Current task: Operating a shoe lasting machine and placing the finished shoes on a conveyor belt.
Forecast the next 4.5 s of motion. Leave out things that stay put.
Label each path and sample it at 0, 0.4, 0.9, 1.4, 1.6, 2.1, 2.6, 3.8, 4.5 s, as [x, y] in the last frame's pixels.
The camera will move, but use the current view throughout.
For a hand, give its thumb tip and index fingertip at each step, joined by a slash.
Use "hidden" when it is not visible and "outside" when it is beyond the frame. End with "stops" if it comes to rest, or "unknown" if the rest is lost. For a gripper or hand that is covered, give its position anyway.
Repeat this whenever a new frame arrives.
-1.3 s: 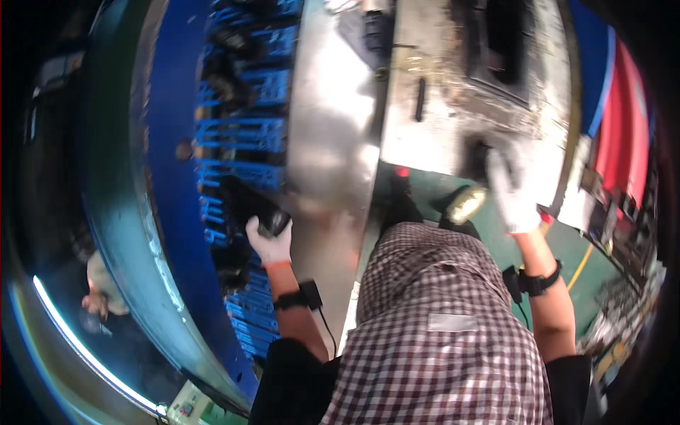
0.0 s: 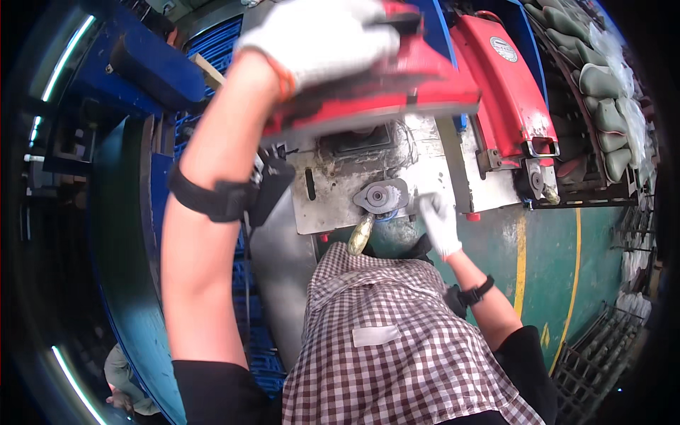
red machine lid with black handle: [367, 74] [368, 90] [404, 90] [431, 80] stops
red machine lid with black handle: [508, 90] [508, 90] [508, 90] [508, 90] [508, 90] [508, 90] [508, 90] [512, 88] [555, 21]
cam latch with brass-colored handle: [374, 207] [382, 209] [406, 193] [406, 193] [406, 193] [406, 193] [406, 193] hidden hidden
cam latch with brass-colored handle: [540, 183] [540, 183] [547, 182] [535, 185] [537, 183] [538, 189] [537, 187] [525, 183] [512, 204]
left hand: [392, 43]/[368, 26] [395, 167]/[379, 161] [396, 140]/[394, 132] [516, 171]/[525, 149] [528, 165]/[541, 149] [526, 163]/[534, 151] [525, 162]/[528, 153] [544, 141]/[544, 132] [562, 45]/[572, 11]
right hand: [416, 200]/[416, 191] [372, 224]/[349, 226] [525, 180]/[527, 174] [538, 179]/[537, 189] [538, 175]/[535, 186] [542, 184]/[536, 186] [510, 218]/[507, 219] [522, 195]/[526, 191] [518, 109]/[514, 99]

